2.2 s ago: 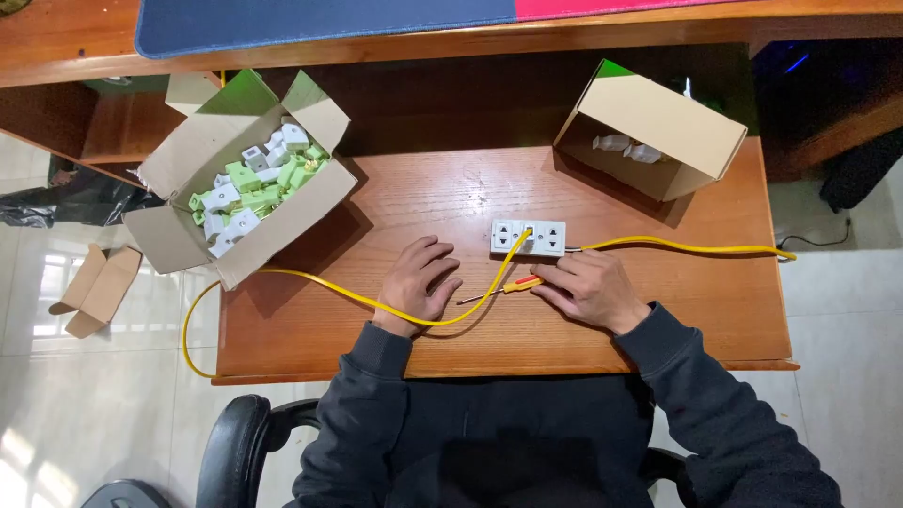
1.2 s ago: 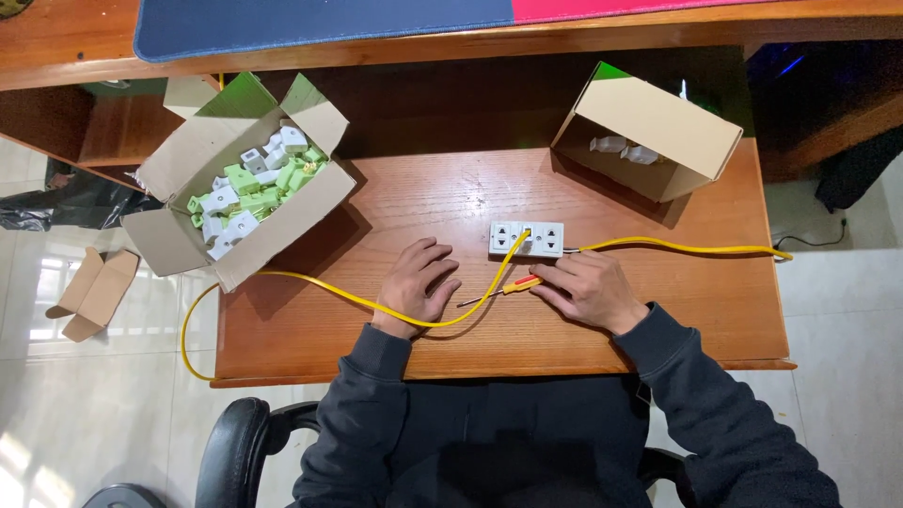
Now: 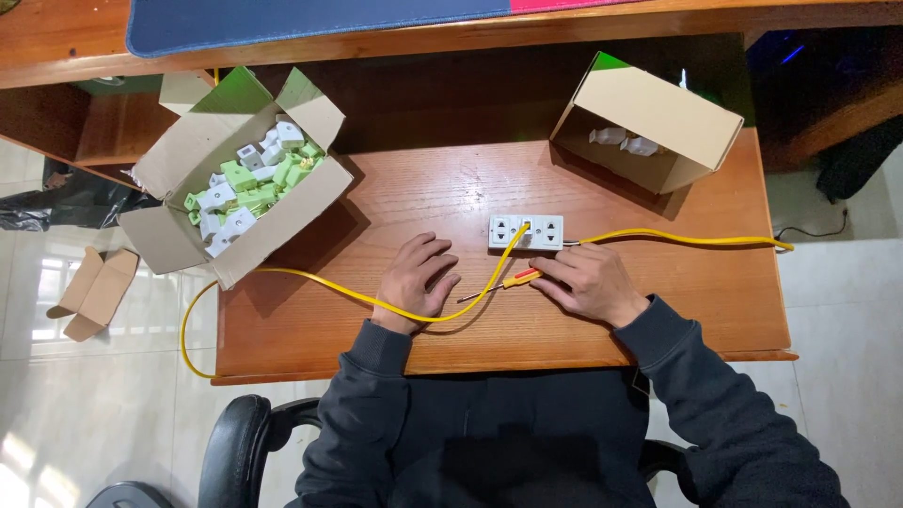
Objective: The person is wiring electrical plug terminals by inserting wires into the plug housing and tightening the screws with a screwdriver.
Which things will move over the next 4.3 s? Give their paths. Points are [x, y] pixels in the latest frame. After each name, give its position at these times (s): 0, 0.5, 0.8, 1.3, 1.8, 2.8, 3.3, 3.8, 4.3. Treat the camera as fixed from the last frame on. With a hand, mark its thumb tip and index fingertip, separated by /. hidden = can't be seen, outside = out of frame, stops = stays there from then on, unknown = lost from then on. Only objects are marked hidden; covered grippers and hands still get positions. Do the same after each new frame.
white power strip: [525, 231] [525, 231] [531, 231] [531, 230] [526, 230] [540, 234] [544, 238] [546, 235] [551, 202]
yellow cable: [370, 299] [370, 299] [370, 299] [370, 299] [370, 299] [376, 303] [383, 307] [394, 308] [358, 335]
white plug housing: [525, 227] [525, 227] [526, 224] [528, 225] [527, 225] [536, 226] [539, 229] [539, 226] [463, 224]
left hand: [457, 275]/[455, 259] [495, 265]/[495, 236] [536, 245]/[531, 210] [532, 240]/[532, 217] [531, 242]/[517, 204] [543, 234]/[538, 218] [543, 235]/[539, 222] [538, 227]/[533, 222] [478, 227]/[481, 220]
right hand: [533, 280]/[535, 267] [548, 267]/[560, 240] [533, 256]/[552, 208] [532, 252]/[545, 209] [533, 253]/[547, 209] [532, 256]/[545, 212] [534, 254]/[545, 216] [537, 254]/[546, 215] [556, 228]/[582, 191]

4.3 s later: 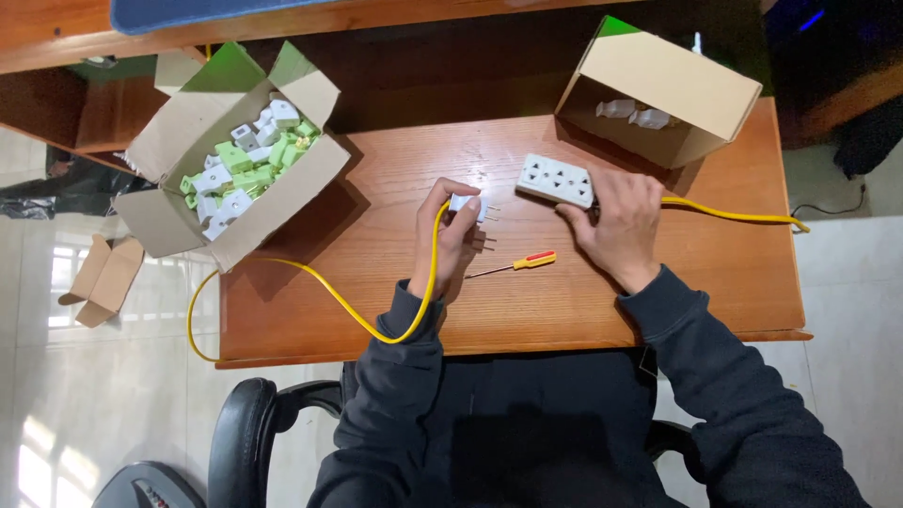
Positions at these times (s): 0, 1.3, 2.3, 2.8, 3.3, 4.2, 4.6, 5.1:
yellow and red screwdriver: [522, 262] [522, 262] [538, 245] [523, 226] [532, 219] [510, 226] [516, 226] [524, 225]
yellow cable: [358, 319] [353, 302] stops
white plug housing: [464, 205] [479, 231] [473, 217] stops
left hand: [480, 206]/[482, 199] [474, 230]/[475, 209] [474, 229]/[469, 219] [481, 233]/[472, 225] stops
right hand: [561, 207]/[589, 168] [486, 225]/[475, 221] [554, 250]/[554, 240] [534, 232]/[528, 218] [514, 235]/[492, 217] [514, 223]/[495, 203] [505, 241]/[496, 192] [514, 225]/[503, 200]

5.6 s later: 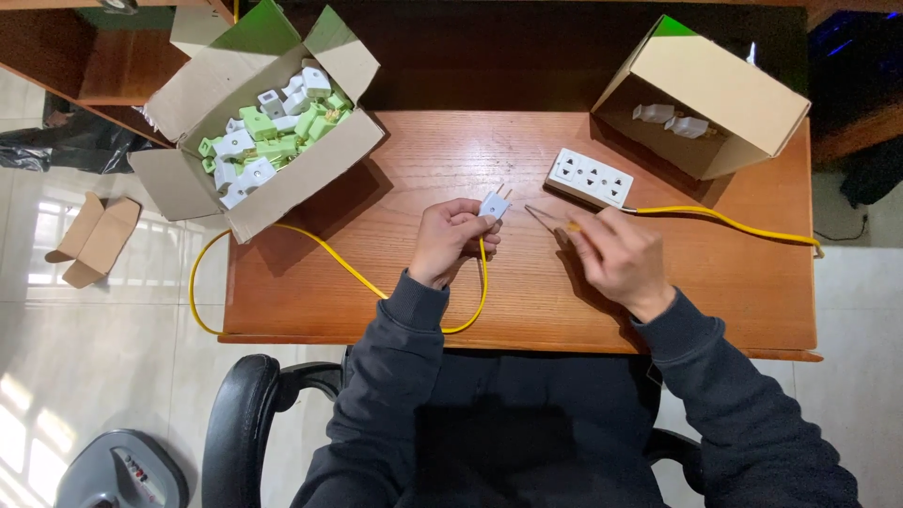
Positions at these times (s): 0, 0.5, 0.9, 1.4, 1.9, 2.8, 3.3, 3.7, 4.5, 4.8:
yellow and red screwdriver: [571, 226] [579, 232] [587, 238] stops
left hand: [496, 219]/[491, 212] [504, 219]/[494, 208] [486, 206]/[501, 206] [492, 193]/[503, 203] [496, 191]/[504, 199] [482, 200]/[491, 197] [488, 207]/[490, 188] [484, 205]/[489, 185] [487, 208]/[495, 185] [471, 204]/[479, 182]
right hand: [573, 234]/[570, 219] [508, 223]/[519, 187] [497, 208]/[503, 186] [495, 212]/[495, 190] [494, 211]/[493, 188] [495, 212]/[496, 190] [510, 200]/[512, 174] [519, 208]/[519, 199] [489, 191]/[497, 182] [493, 192]/[499, 187]

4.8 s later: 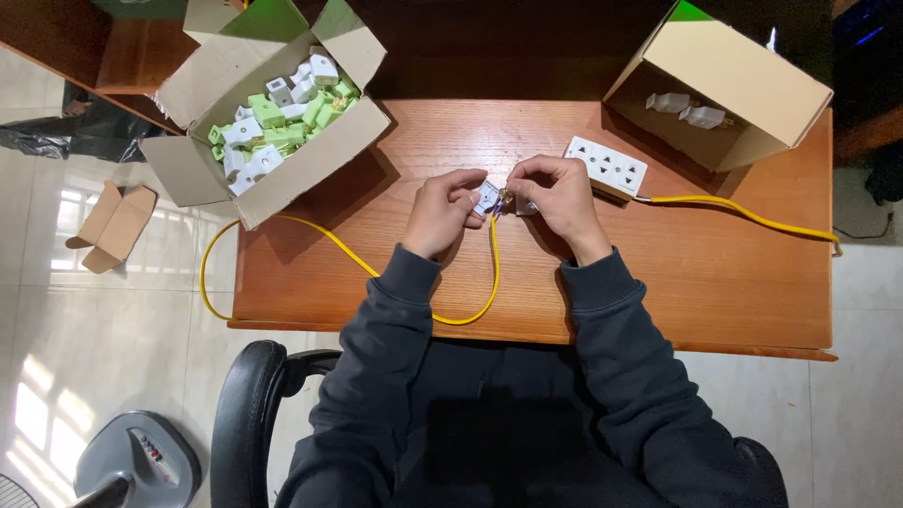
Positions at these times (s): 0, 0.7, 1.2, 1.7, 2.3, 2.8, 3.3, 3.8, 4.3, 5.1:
yellow and red screwdriver: [592, 228] [592, 228] [589, 225] [587, 224] [529, 218] [520, 214] [534, 208] [526, 207] [520, 216] [521, 214]
white plug cover: [526, 206] [526, 206] [532, 204] [492, 216] stops
left hand: [479, 195]/[487, 173] [498, 214]/[494, 201] [500, 218]/[490, 215] [503, 225]/[477, 206] [493, 217]/[483, 202] [496, 221]/[487, 200] [493, 223]/[489, 203] [491, 214]/[490, 198] [500, 221]/[484, 217] [494, 223]/[493, 208]
right hand: [501, 182]/[507, 177] [494, 190]/[500, 172] [554, 205]/[553, 195] [593, 249]/[602, 224] [562, 228]/[557, 215] [553, 225]/[551, 213] [571, 215]/[567, 205] [567, 216]/[561, 205] [566, 219]/[562, 207] [561, 232]/[558, 222]

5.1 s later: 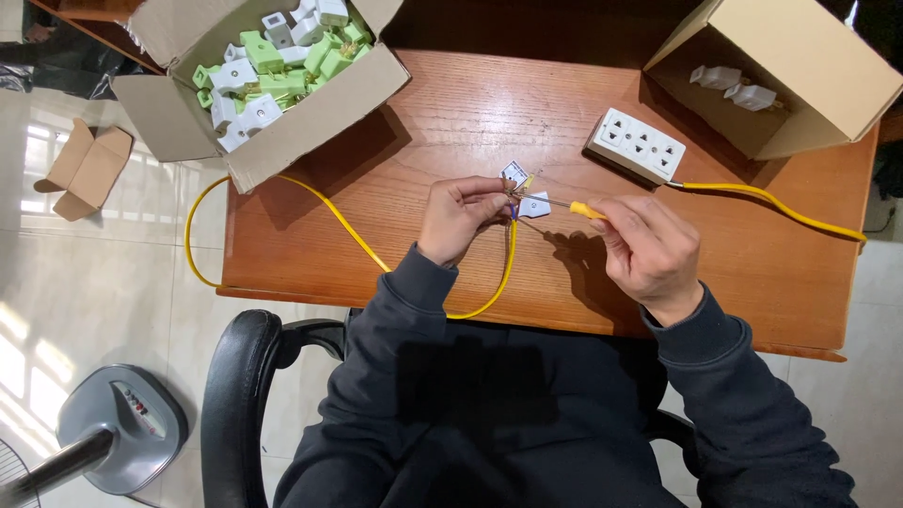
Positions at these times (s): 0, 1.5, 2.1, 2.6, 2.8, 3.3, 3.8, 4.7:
brass plug prong: hidden hidden [508, 186] [510, 186] [519, 189] [525, 195] stops
left hand: [511, 200]/[511, 183] [501, 194]/[497, 177] [498, 198]/[494, 183] [499, 199]/[495, 186] [506, 203]/[500, 190] [508, 210]/[501, 199] [512, 210]/[505, 201] [514, 213]/[508, 202]
right hand: [593, 219]/[590, 207] [600, 213]/[595, 196] [580, 227]/[580, 210] [585, 215]/[584, 203] [587, 213]/[580, 207] [580, 215]/[576, 212] [561, 239]/[570, 212] [569, 229]/[563, 207]

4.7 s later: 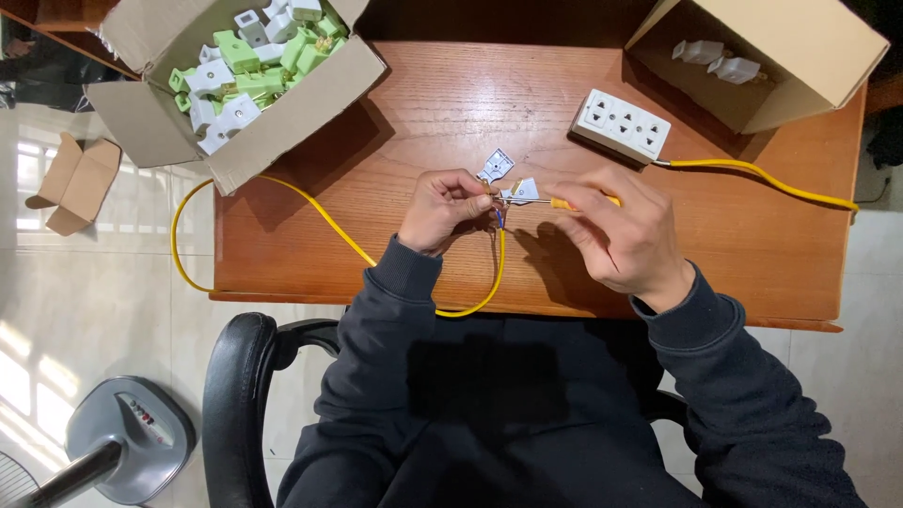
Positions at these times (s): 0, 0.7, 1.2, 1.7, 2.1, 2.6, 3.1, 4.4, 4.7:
yellow and red screwdriver: [560, 203] [581, 183] [588, 181] [588, 181] [588, 181] [588, 181] [577, 179] [568, 216] [567, 216]
brass plug prong: [487, 185] [484, 169] [471, 154] [486, 115] [476, 108] stops
brass plug prong: [515, 188] [503, 171] [501, 187] [529, 167] [529, 167] [512, 167] [503, 174] [510, 183] [508, 192]
left hand: [501, 202]/[495, 191] [495, 181]/[491, 171] [482, 164]/[480, 156] [481, 120]/[485, 117] [471, 113]/[471, 98] [513, 185]/[512, 177] [511, 196]/[496, 168] [518, 202]/[510, 189] [517, 196]/[512, 189]
right hand: [552, 213]/[546, 192] [542, 198]/[550, 197] [492, 217]/[505, 228] [510, 200]/[518, 211] [509, 202]/[514, 210] [508, 201]/[509, 206] [576, 182]/[574, 169] [571, 223]/[572, 207] [569, 222]/[571, 209]

